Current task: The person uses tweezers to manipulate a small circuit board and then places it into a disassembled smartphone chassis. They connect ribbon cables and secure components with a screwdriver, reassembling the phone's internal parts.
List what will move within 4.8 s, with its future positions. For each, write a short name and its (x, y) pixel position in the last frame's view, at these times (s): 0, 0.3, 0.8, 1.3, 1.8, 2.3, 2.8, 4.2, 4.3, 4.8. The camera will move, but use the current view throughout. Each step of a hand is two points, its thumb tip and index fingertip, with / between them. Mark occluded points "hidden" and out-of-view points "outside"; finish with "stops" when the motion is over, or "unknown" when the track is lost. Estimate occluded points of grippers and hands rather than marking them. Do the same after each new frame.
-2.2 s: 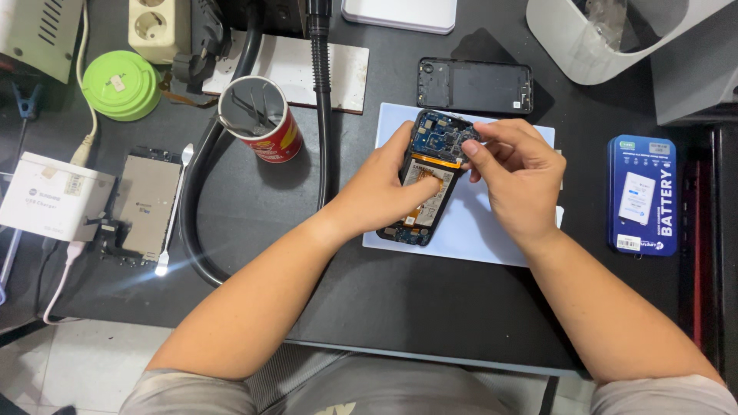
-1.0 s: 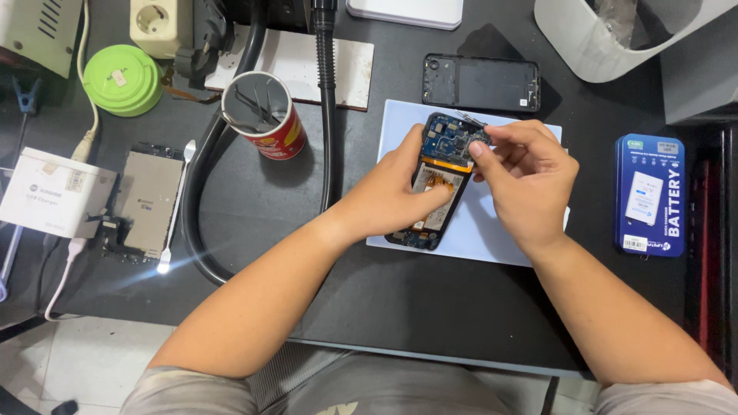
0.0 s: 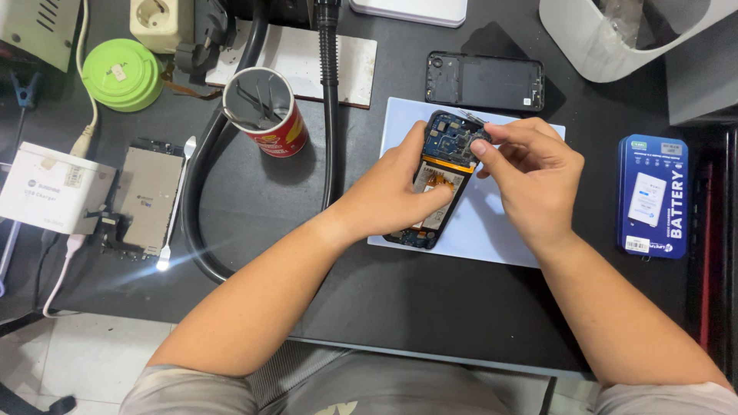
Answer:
opened smartphone chassis with battery: (436, 180) (439, 181) (442, 187) (443, 185) (443, 183) (447, 154) (446, 192) (442, 197) stops
small blue circuit board: (411, 237) (413, 240) (416, 241) (417, 241) (434, 244) hidden hidden hidden hidden hidden
left hand: (448, 187)/(445, 144) (452, 191)/(449, 145) (443, 148)/(457, 136) (442, 146)/(457, 136) (428, 130)/(447, 128) (406, 109)/(412, 96) (447, 137)/(446, 112) (409, 222)/(415, 168) stops
right hand: (478, 147)/(484, 132) (481, 145)/(490, 130) (477, 147)/(481, 129) (477, 154)/(470, 154) (478, 148)/(478, 124) (434, 203)/(460, 121) (451, 236)/(451, 161) (460, 234)/(445, 181) stops

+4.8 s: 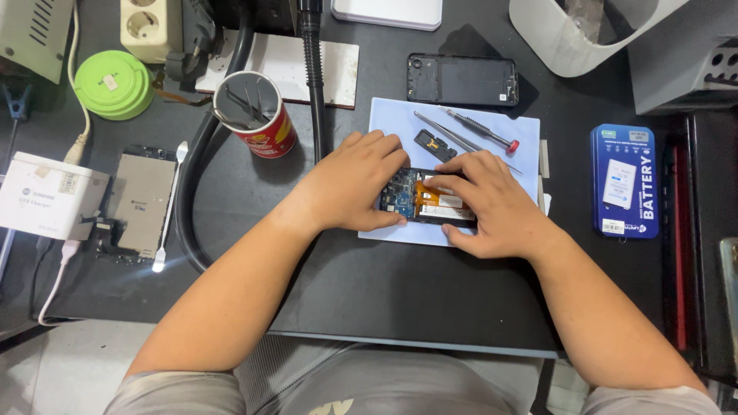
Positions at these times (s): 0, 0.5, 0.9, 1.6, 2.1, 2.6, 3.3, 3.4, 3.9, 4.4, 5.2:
left hand: (398, 224)/(401, 170) (399, 225)/(401, 170) (402, 224)/(402, 169) (401, 224)/(403, 168) (401, 222)/(403, 168) (404, 225)/(405, 168) (399, 222)/(401, 168) (399, 222)/(402, 167) (400, 226)/(403, 168) (392, 229)/(411, 198) (394, 230)/(410, 199)
right hand: (449, 231)/(433, 183) (428, 213)/(424, 201) (435, 214)/(423, 202) (433, 220)/(418, 201) (446, 214)/(427, 196) (446, 212)/(425, 191) (439, 212)/(424, 190) (438, 207)/(423, 183) (438, 204)/(425, 184) stops

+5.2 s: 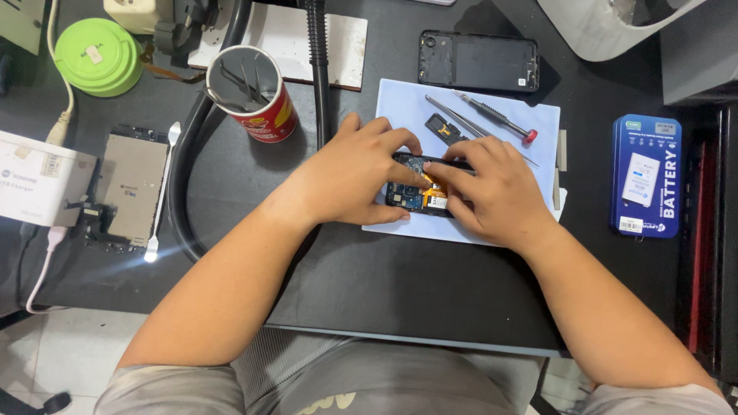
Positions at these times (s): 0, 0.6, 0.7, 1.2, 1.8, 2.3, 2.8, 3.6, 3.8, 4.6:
opened smartphone chassis with battery: (434, 188) (430, 186) (430, 186) (427, 190) (437, 187) (429, 190) (450, 194) (434, 168) (434, 166) (405, 148)
small blue circuit board: hidden hidden hidden hidden (480, 197) (480, 197) (480, 197) (482, 172) stops
left hand: (399, 219)/(416, 187) (400, 221)/(416, 186) (399, 220)/(416, 186) (396, 219)/(409, 169) (401, 219)/(435, 167) (389, 216)/(414, 165) (445, 215)/(461, 178) (443, 201)/(455, 151) (443, 192)/(449, 156) (450, 189)/(457, 167)
right hand: (451, 192)/(431, 168) (439, 192)/(427, 168) (436, 192)/(426, 167) (433, 194)/(421, 166) (494, 134)/(503, 129) (480, 181)/(483, 166) (473, 172)/(475, 151) (460, 207)/(443, 191) (459, 207)/(442, 194) (454, 209)/(441, 191)

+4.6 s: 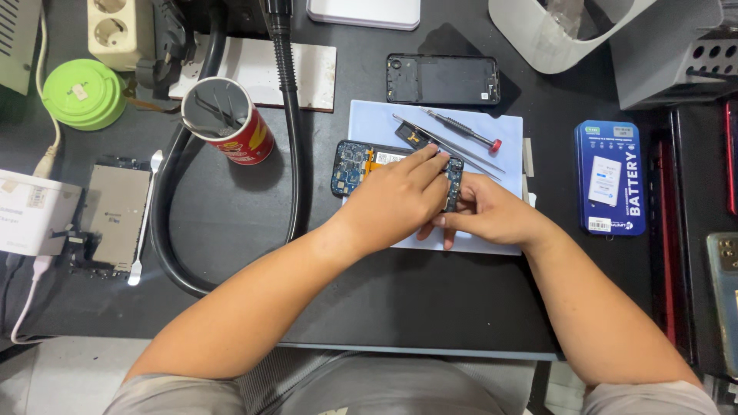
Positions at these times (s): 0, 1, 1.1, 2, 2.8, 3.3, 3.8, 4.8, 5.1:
opened smartphone chassis with battery: (383, 164) (374, 158) (369, 158) (411, 178) (411, 190) stops
small blue circuit board: (454, 182) (453, 190) (444, 193) (413, 139) (420, 130) (429, 141) (420, 137) (423, 142) (423, 142)
left hand: (431, 201)/(436, 179) (441, 195)/(460, 159) (443, 209)/(459, 159) (424, 151)/(426, 122) (404, 129)/(422, 116) (411, 135)/(420, 126) (406, 150)/(410, 131) (411, 163)/(414, 135) (412, 162)/(415, 135)
right hand: (436, 220)/(423, 203) (442, 220)/(431, 214) (442, 218)/(432, 209) (442, 206)/(429, 144) (460, 229)/(454, 171) (433, 160)/(439, 134) stops

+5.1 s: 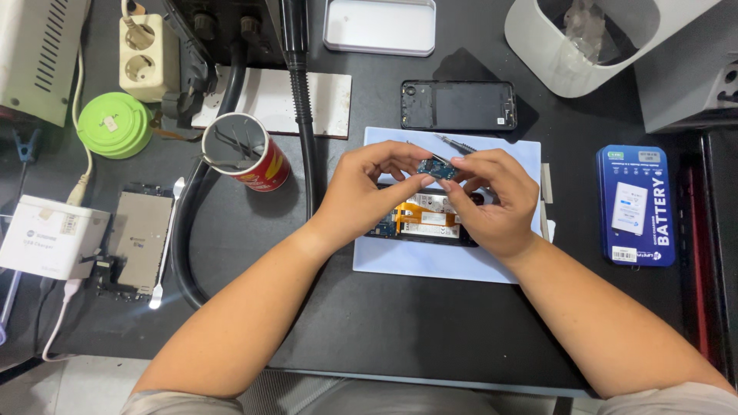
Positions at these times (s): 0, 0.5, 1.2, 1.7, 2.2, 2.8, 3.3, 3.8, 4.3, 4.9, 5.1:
small blue circuit board: (437, 168) (438, 168) (440, 168) (441, 170) (424, 154) (420, 148) (399, 137) (410, 148) (416, 152) (417, 144) (416, 143)
long metal tweezers: (472, 189) (472, 189) (472, 189) (472, 189) (472, 189) (457, 169) (469, 160) (565, 167) (525, 164) (516, 163) (512, 165)
left hand: (427, 184)/(430, 157) (428, 181)/(430, 159) (424, 176)/(423, 167) (428, 177)/(423, 166) (415, 167)/(409, 151) (417, 163)/(407, 153) (406, 151)/(403, 135) (415, 161)/(412, 149) (424, 166)/(411, 150) (418, 158)/(415, 140) (420, 157)/(416, 140)
right hand: (444, 180)/(453, 158) (445, 179)/(455, 160) (450, 179)/(457, 167) (452, 177)/(461, 170) (449, 173)/(458, 159) (449, 177)/(453, 164) (464, 165)/(471, 150) (544, 164)/(520, 150) (485, 148)/(499, 135) (477, 150)/(491, 133) (476, 156)/(482, 143)

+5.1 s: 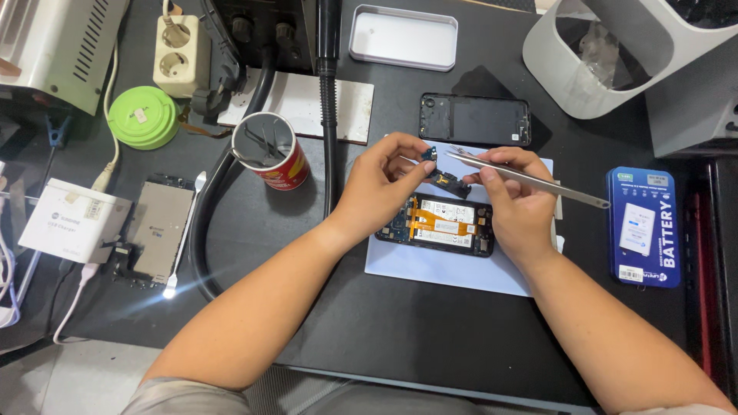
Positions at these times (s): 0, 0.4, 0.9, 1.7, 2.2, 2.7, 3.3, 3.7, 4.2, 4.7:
small blue circuit board: (429, 154) (437, 160) (431, 159) (432, 165) (431, 164) (429, 162) (433, 165) (432, 164) (428, 175) (429, 176)
left hand: (432, 168)/(428, 151) (432, 175)/(435, 158) (429, 171)/(433, 154) (431, 177)/(434, 161) (428, 177)/(431, 161) (428, 174)/(428, 159) (432, 176)/(432, 163) (431, 175)/(431, 162) (429, 166)/(427, 165) (430, 166)/(426, 166)
right hand: (486, 170)/(493, 158) (484, 177)/(490, 163) (479, 176)/(484, 165) (479, 175)/(486, 169) (477, 176)/(482, 169) (483, 176)/(489, 168) (483, 175)/(488, 165) (481, 174)/(487, 166) (476, 181)/(482, 175) (476, 182)/(482, 176)

